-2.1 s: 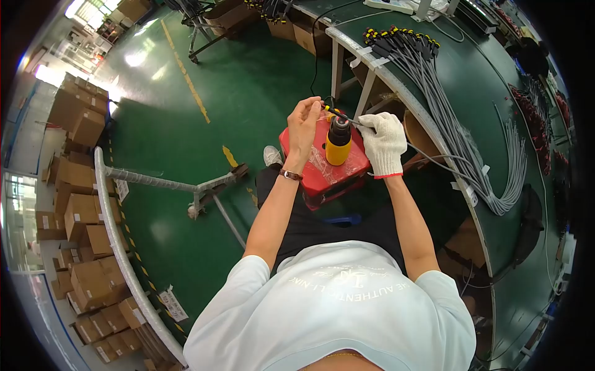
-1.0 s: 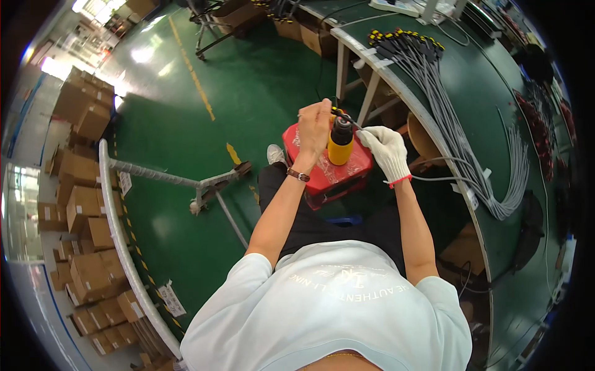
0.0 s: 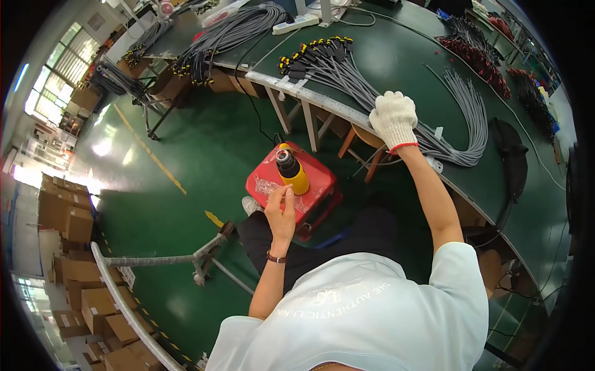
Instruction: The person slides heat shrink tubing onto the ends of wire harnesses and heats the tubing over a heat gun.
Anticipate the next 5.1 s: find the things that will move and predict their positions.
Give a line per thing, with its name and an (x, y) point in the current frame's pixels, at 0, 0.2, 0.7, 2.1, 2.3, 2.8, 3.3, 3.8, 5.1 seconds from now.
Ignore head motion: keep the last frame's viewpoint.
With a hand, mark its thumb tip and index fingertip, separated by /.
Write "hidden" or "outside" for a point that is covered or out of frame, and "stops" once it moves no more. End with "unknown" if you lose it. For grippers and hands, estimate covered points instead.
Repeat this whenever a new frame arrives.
grey cable with black and yellow connector: hidden (385, 94) (359, 26) hidden hidden hidden (300, 202) (304, 196) (290, 196)
right hand: (379, 109)/(386, 109) (387, 100)/(389, 101) (372, 20)/(365, 28) (347, 39)/(341, 39) (336, 64)/(322, 44) (382, 115)/(369, 92) (324, 212)/(318, 206) (323, 200)/(323, 197) (293, 203)/(293, 193)

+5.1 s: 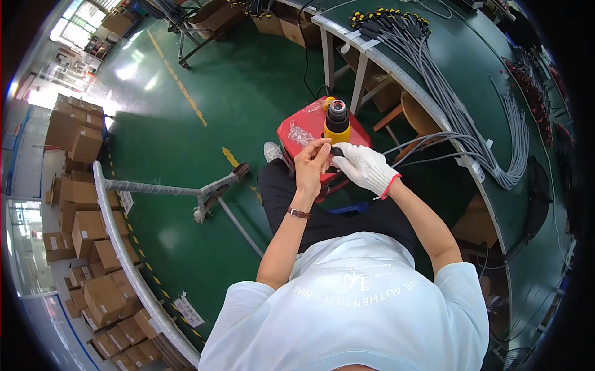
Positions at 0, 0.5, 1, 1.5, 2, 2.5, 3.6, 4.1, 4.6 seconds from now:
grey cable with black and yellow connector: (336, 151) (339, 150) (342, 148) (344, 125) (346, 100) (345, 101) (343, 101) stops
grey cable with black and yellow connector: hidden hidden (340, 169) (332, 160) (352, 159) stops
left hand: (326, 145)/(330, 141) (336, 146)/(339, 142) (334, 147)/(327, 131) (314, 141)/(318, 140) (339, 157)/(338, 154) (340, 157)/(339, 155) (279, 180)/(265, 170) stops
right hand: (337, 160)/(339, 149) (342, 159)/(344, 151) (360, 157)/(360, 152) (352, 130)/(353, 128) (360, 106)/(361, 113) (356, 106)/(357, 107) (359, 108)/(356, 99) (357, 110)/(356, 106) (353, 110)/(354, 113)

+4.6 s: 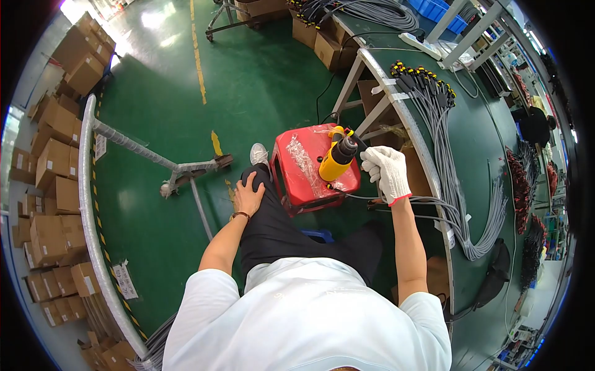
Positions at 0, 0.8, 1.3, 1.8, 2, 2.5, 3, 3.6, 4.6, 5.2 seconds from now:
grey cable with black and yellow connector: (359, 142) (357, 139) (349, 148) (347, 149) (352, 148) (352, 154) (358, 145) (362, 137) (361, 136) (357, 137)
left hand: (263, 186)/(254, 172) (260, 182)/(250, 168) (332, 140)/(333, 127) (334, 140)/(334, 137) (336, 146)/(339, 129) (337, 152)/(342, 143) (344, 131)/(345, 129) (336, 118)/(339, 121) (333, 113)/(339, 117) (334, 120)/(337, 117)
right hand: (367, 151)/(366, 154) (368, 148)/(365, 155) (363, 156)/(360, 163) (364, 156)/(361, 167) (369, 157)/(368, 167) (369, 163)/(370, 173) (376, 155)/(370, 162) (381, 150)/(378, 152) (376, 152)/(373, 155) (372, 154)/(372, 154)

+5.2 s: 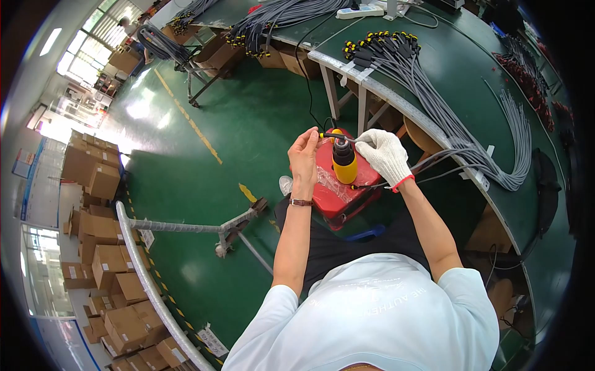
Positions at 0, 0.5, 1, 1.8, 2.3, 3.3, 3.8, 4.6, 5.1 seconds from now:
left hand: (314, 133)/(316, 128) (320, 134)/(319, 128) (308, 130)/(319, 127) (308, 132)/(319, 131) (311, 132)/(314, 127) (326, 144)/(323, 128) (325, 144)/(327, 135) (321, 139)/(318, 131) (314, 138)/(319, 136)

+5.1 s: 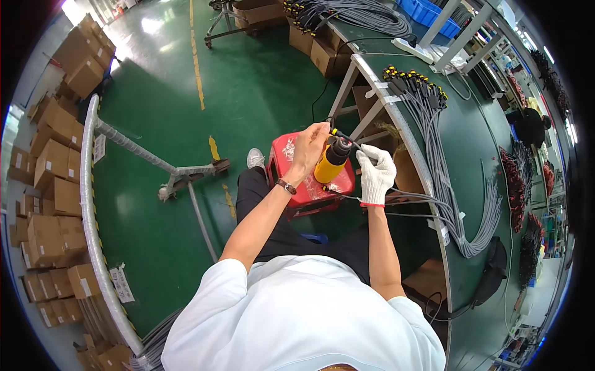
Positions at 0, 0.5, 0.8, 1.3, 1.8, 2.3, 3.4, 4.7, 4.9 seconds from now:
grey cable with black and yellow connector: (345, 137) (345, 137) (346, 136) (344, 136) (346, 135) (347, 137) (343, 142) (341, 149) (340, 147)
left hand: (327, 126)/(329, 127) (326, 124)/(328, 123) (331, 124)/(331, 120) (328, 117)/(326, 121) (332, 116)/(330, 109) (331, 124)/(331, 118) (324, 128)/(322, 121) (322, 144)/(326, 135) (323, 142)/(328, 133)
right hand: (360, 152)/(366, 148) (359, 153)/(361, 149) (360, 151)/(359, 151) (359, 149)/(357, 152) (360, 149)/(358, 152) (358, 153)/(362, 149) (353, 154)/(359, 152) (352, 161)/(357, 157) (352, 160)/(357, 156)

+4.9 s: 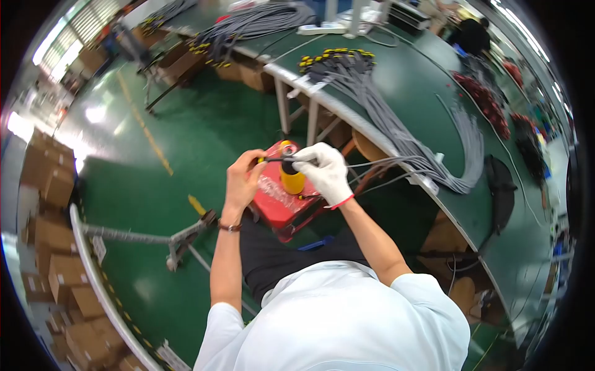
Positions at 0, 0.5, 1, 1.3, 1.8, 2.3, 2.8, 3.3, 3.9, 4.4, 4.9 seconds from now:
grey cable with black and yellow connector: (281, 160) (278, 161) (276, 163) (277, 165) (280, 151) (292, 146) (286, 146) (283, 154) (279, 156) (300, 143) hidden
grey cable with black and yellow connector: (308, 196) (308, 196) (308, 196) (308, 196) (308, 196) (308, 196) (308, 196) (308, 196) (308, 196) (314, 196) (295, 203)
left hand: (265, 163)/(265, 153) (265, 171)/(266, 157) (254, 160)/(255, 156) (258, 156)/(259, 161) (258, 144)/(261, 143) (265, 141)/(270, 139) (261, 144)/(263, 139) (266, 152)/(265, 144) (269, 162)/(268, 156) (311, 197)/(311, 186) (290, 205)/(288, 198)
right hand: (298, 165)/(300, 159) (298, 165)/(299, 159) (294, 166)/(295, 160) (294, 167)/(295, 162) (301, 154)/(299, 151) (310, 150)/(310, 146) (305, 149)/(304, 144) (300, 162)/(301, 159) (300, 160)/(301, 157) (317, 157)/(314, 164) (332, 214)/(329, 205)

